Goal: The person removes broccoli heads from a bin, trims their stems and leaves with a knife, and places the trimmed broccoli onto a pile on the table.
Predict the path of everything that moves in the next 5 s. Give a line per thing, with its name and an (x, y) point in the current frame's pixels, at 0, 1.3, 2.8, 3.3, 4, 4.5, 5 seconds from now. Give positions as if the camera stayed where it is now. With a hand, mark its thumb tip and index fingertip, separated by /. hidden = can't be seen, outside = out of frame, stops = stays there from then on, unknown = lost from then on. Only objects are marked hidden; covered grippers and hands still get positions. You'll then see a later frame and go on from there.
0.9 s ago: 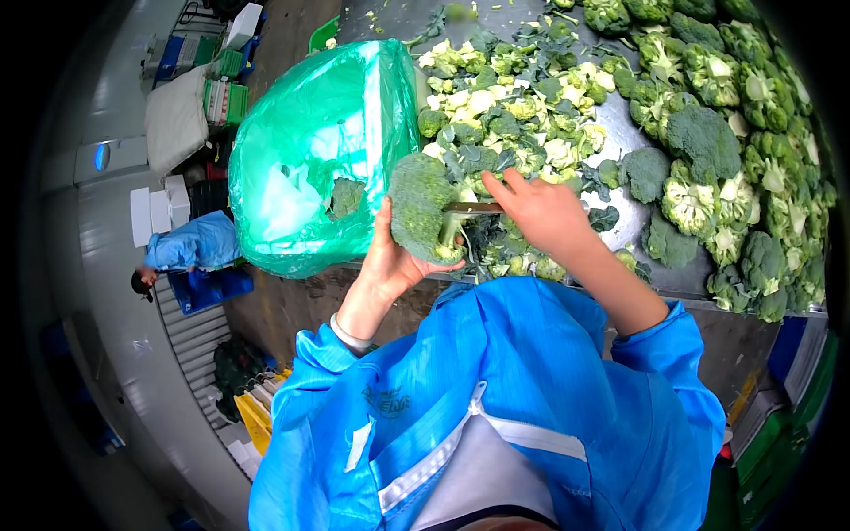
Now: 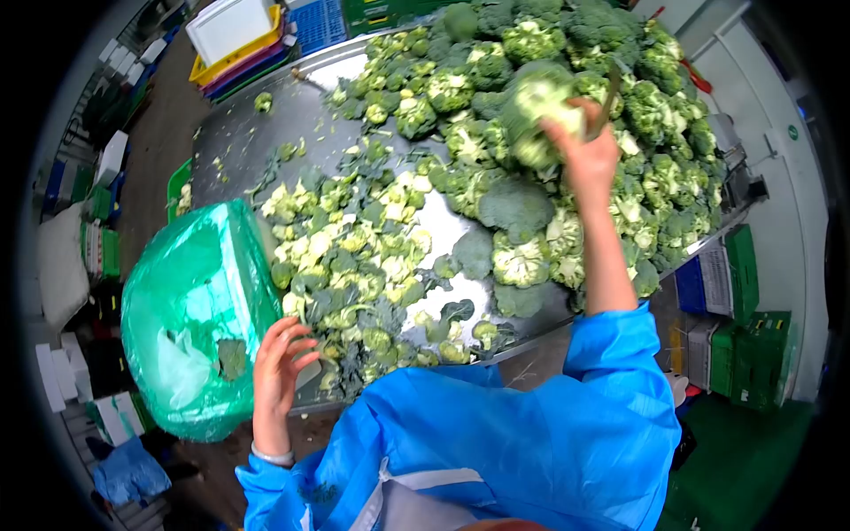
small knife: (604, 104) (399, 306) (330, 357) (332, 347) (334, 331) (332, 356) (334, 342)
leafy broccoli head: (231, 358) (243, 358) (303, 378) (294, 381) (262, 369) (271, 374) (297, 386)
left hand: (286, 334)/(295, 318) (238, 352)/(233, 335) (264, 380)/(274, 362) (276, 396)/(254, 359) (277, 398)/(223, 358) (276, 407)/(227, 357) (301, 411)/(258, 355)
right hand: (542, 123)/(568, 107) (398, 301)/(381, 295) (348, 347)/(336, 342) (411, 316)/(403, 309) (368, 324)/(344, 318) (359, 337)/(329, 330) (375, 312)/(361, 298)

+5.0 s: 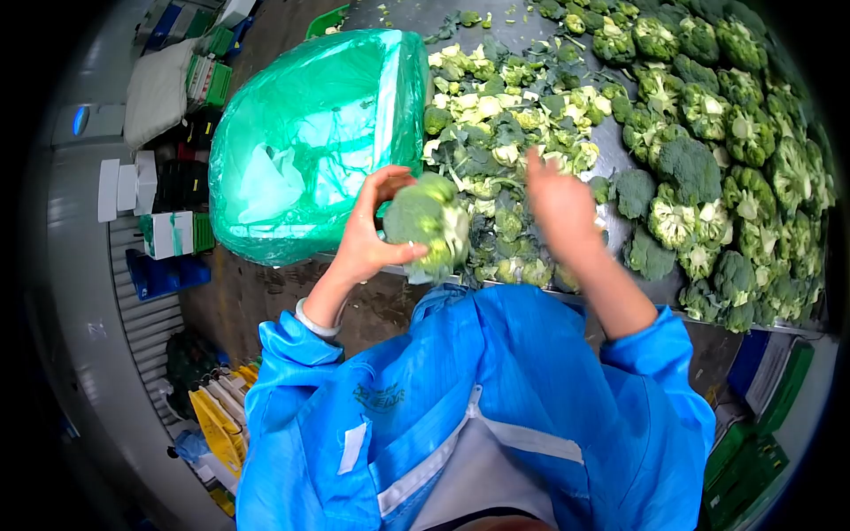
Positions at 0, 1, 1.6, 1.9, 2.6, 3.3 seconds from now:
small knife: (501, 191) (526, 162) (683, 236) (716, 308) (694, 292) (544, 245)
leafy broccoli head: (425, 224) (460, 194) (616, 222) (706, 281) (674, 295) hidden
left hand: (427, 250)/(403, 169) (421, 198)/(444, 174) (540, 209)/(532, 166) (532, 213)/(532, 196) (346, 256)/(322, 242) (222, 260)/(214, 265)
right hand: (544, 187)/(538, 165) (494, 200)/(506, 171) (639, 244)/(653, 222) (701, 296)/(717, 297) (689, 300)/(704, 291) (529, 245)/(544, 229)

